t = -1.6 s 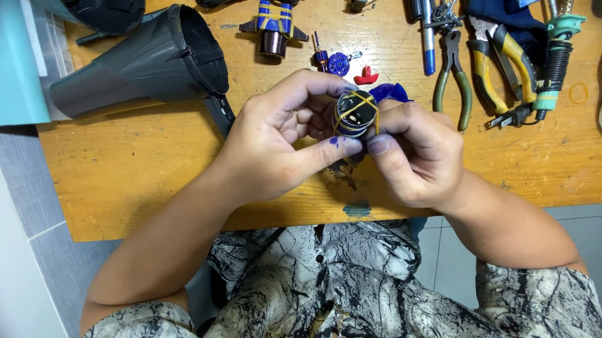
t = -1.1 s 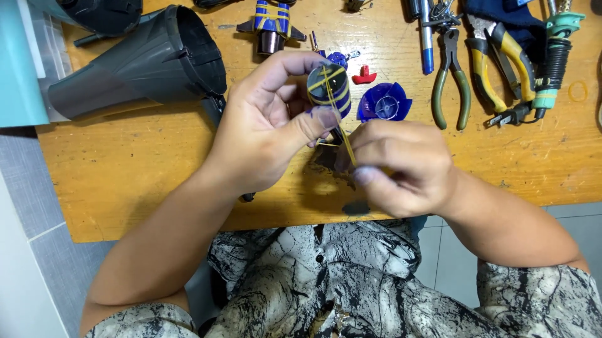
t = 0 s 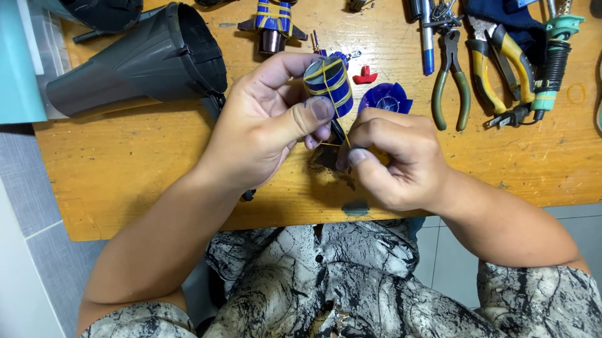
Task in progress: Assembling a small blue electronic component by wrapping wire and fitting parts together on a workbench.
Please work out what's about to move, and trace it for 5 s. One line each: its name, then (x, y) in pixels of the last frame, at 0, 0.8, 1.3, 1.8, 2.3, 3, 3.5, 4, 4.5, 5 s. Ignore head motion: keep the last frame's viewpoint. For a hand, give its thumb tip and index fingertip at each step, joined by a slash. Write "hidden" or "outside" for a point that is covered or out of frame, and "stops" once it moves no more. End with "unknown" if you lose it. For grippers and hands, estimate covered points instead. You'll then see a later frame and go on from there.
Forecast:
blue cylindrical motor housing: (329, 86) (338, 113) (348, 114) (344, 112) (334, 94) (325, 97) (347, 116) (336, 101) (342, 112) (347, 121)
yellow rubber band: (337, 113) (336, 119) (349, 114) (347, 120) (337, 120) (335, 103) (365, 113) (347, 117) (359, 111) (357, 120)
left hand: (328, 106)/(327, 71) (335, 120)/(351, 95) (344, 129)/(352, 96) (340, 129)/(348, 90) (323, 106)/(338, 76) (309, 108)/(336, 86) (344, 137)/(341, 98) (338, 125)/(331, 92) (341, 129)/(338, 91) (344, 145)/(345, 103)
right hand: (354, 148)/(356, 159) (348, 139)/(355, 147) (352, 135)/(365, 140) (360, 136)/(366, 138) (363, 141)/(369, 151) (371, 130)/(372, 142) (394, 136)/(377, 139) (370, 155)/(359, 159) (374, 144)/(364, 146) (377, 145)/(369, 146)

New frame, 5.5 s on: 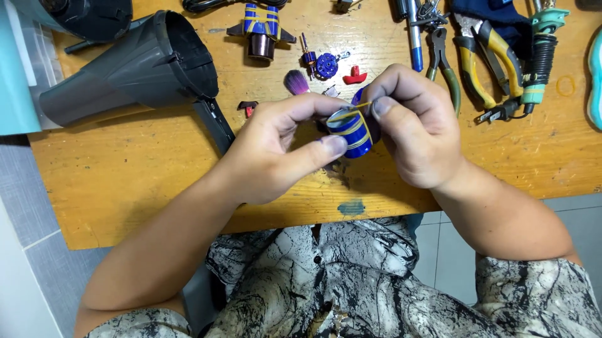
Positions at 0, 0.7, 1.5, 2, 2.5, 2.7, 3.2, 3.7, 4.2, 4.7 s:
blue cylindrical motor housing: (350, 132) (336, 96) (338, 106) (345, 114) (349, 118) (351, 118) (353, 121) (336, 110) (311, 81) (314, 79)
yellow rubber band: (357, 115) (406, 65) (360, 106) (356, 110) (351, 119) (352, 119) (354, 125) (335, 112) (312, 101) (316, 105)
left hand: (342, 142)/(354, 113) (326, 125)/(324, 75) (326, 122)/(337, 90) (339, 137)/(336, 88) (338, 140)/(337, 94) (336, 142)/(340, 94) (330, 130)/(349, 98) (327, 131)/(331, 83) (301, 103)/(309, 60) (302, 88)/(311, 61)
right hand: (377, 103)/(371, 114) (418, 82)/(392, 88) (344, 132)/(354, 82) (343, 141)/(354, 84) (336, 160)/(348, 83) (338, 157)/(350, 83) (335, 163)/(350, 89) (345, 127)/(347, 115) (344, 139)/(343, 143) (336, 159)/(339, 164)

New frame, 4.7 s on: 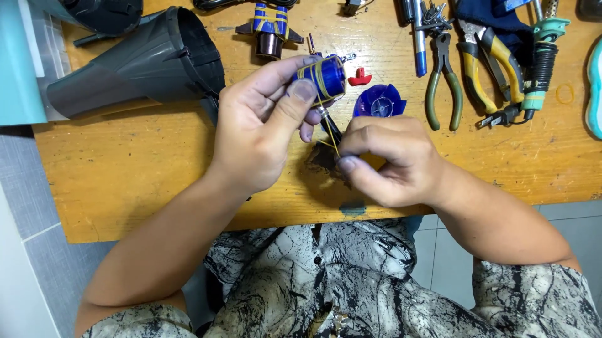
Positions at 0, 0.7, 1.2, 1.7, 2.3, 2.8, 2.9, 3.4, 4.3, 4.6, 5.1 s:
blue cylindrical motor housing: (322, 80) (311, 78) (347, 149) (349, 155) (340, 111) (331, 102) (333, 110) (359, 149) (342, 107) (326, 92) (342, 133)
yellow rubber band: (324, 105) (310, 93) (352, 143) (355, 143) (343, 114) (326, 107) (325, 111) (362, 144) (344, 115) (319, 101) (334, 129)
left hand: (311, 88)/(319, 62) (282, 70)/(318, 71) (334, 142)/(361, 139) (344, 161)/(347, 133) (331, 124)/(331, 92) (313, 101)/(336, 87) (312, 107)/(338, 93) (346, 149)/(370, 134) (330, 121)/(332, 83) (309, 95)/(329, 73) (318, 123)/(355, 106)
right hand: (341, 158)/(344, 164) (351, 129)/(362, 142) (386, 110)/(392, 124) (372, 115)/(371, 130) (357, 145)/(352, 142) (340, 141)/(333, 132) (348, 138)/(344, 126) (411, 107)/(409, 58) (388, 182)/(378, 194) (348, 177)/(340, 177) (390, 122)/(385, 101)

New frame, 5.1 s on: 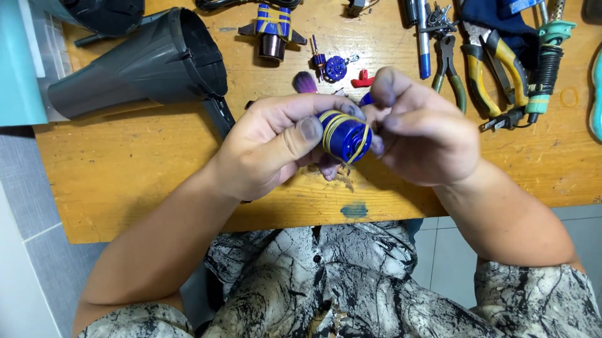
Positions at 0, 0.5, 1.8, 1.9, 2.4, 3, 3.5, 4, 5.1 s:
blue cylindrical motor housing: (344, 136) (358, 126) (331, 123) (336, 132) (318, 133) (342, 141) (356, 129) (359, 119) (352, 217)
yellow rubber band: (336, 132) (360, 123) (321, 130) (325, 132) (314, 128) (344, 135) (362, 124) (370, 115) (354, 214)
left hand: (320, 126)/(357, 109) (340, 132)/(360, 92) (304, 124)/(346, 104) (309, 125)/(349, 109) (285, 121)/(337, 115) (326, 141)/(357, 116) (342, 139)/(350, 103) (343, 134)/(336, 99) (335, 220)/(366, 195)
right hand: (393, 125)/(388, 105) (505, 125)/(440, 16) (354, 206)/(355, 211) (341, 222)/(339, 228) (365, 185)/(381, 189) (539, 148)/(460, 12) (564, 208)/(476, 16) (555, 218)/(481, 27) (448, 258)/(391, 197)

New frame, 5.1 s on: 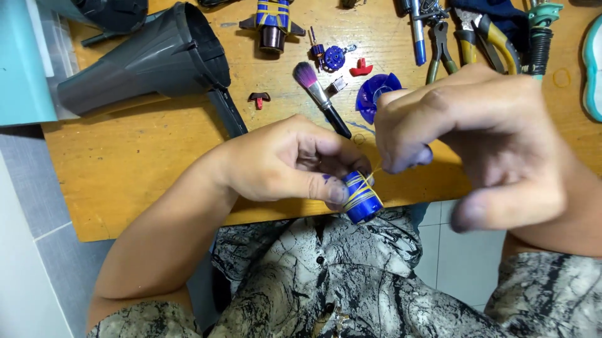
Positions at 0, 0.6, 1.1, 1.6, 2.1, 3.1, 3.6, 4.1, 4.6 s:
blue cylindrical motor housing: (358, 197) (355, 132) (362, 125) (360, 118) (358, 112) (355, 105) (345, 94) (347, 98) (342, 84)
yellow rubber band: (361, 191) (347, 130) (358, 124) (359, 117) (358, 109) (356, 103) (349, 91) (350, 96) (342, 84)
left hand: (343, 200)/(371, 177) (332, 122)/(364, 108) (344, 137)/(368, 109) (348, 129)/(366, 94) (353, 125)/(365, 87) (352, 121)/(353, 81) (352, 117)/(343, 76) (352, 123)/(340, 81) (344, 110)/(331, 71)
right hand: (454, 217)/(396, 170) (464, 205)/(499, 18) (371, 149)/(501, 28) (392, 161)/(507, 58) (368, 134)/(387, 91) (370, 125)/(488, 89) (369, 135)/(427, 113) (366, 139)/(438, 134) (360, 132)/(451, 42)

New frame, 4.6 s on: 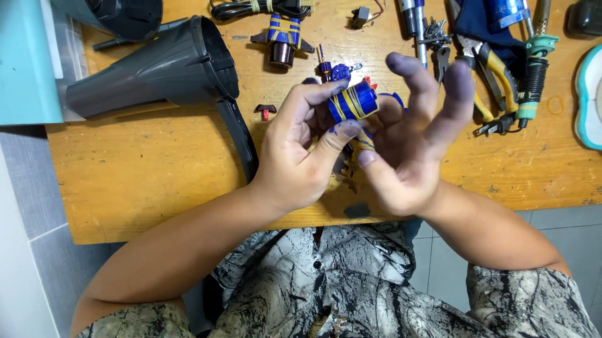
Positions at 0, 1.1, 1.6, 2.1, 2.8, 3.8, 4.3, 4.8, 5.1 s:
blue cylindrical motor housing: (353, 103) (358, 110) (348, 118) (351, 116) (387, 54) (381, 72) (382, 65) (382, 65) hidden
yellow rubber band: (353, 103) (365, 107) (350, 117) (348, 115) (384, 55) (381, 72) (383, 71) (384, 70) hidden
round blue motor end cap: (340, 73) (340, 73) (340, 73) (340, 73) (340, 73) (340, 73) (338, 78) (395, 59) (440, 44)
left hand: (354, 128)/(342, 90) (358, 136)/(352, 84) (344, 129)/(350, 96) (346, 143)/(351, 84) (345, 184)/(344, 159) (338, 140)/(330, 85) (337, 140)/(330, 98) (346, 116)/(386, 82) (382, 83)/(375, 81)
right hand: (366, 149)/(458, 71) (380, 121)/(361, 83) (375, 121)/(365, 73) (354, 132)/(354, 87) (382, 66)/(391, 35) (381, 77)/(384, 49) (341, 86)/(333, 57) (439, 27)/(442, 40) (450, 51)/(449, 30)

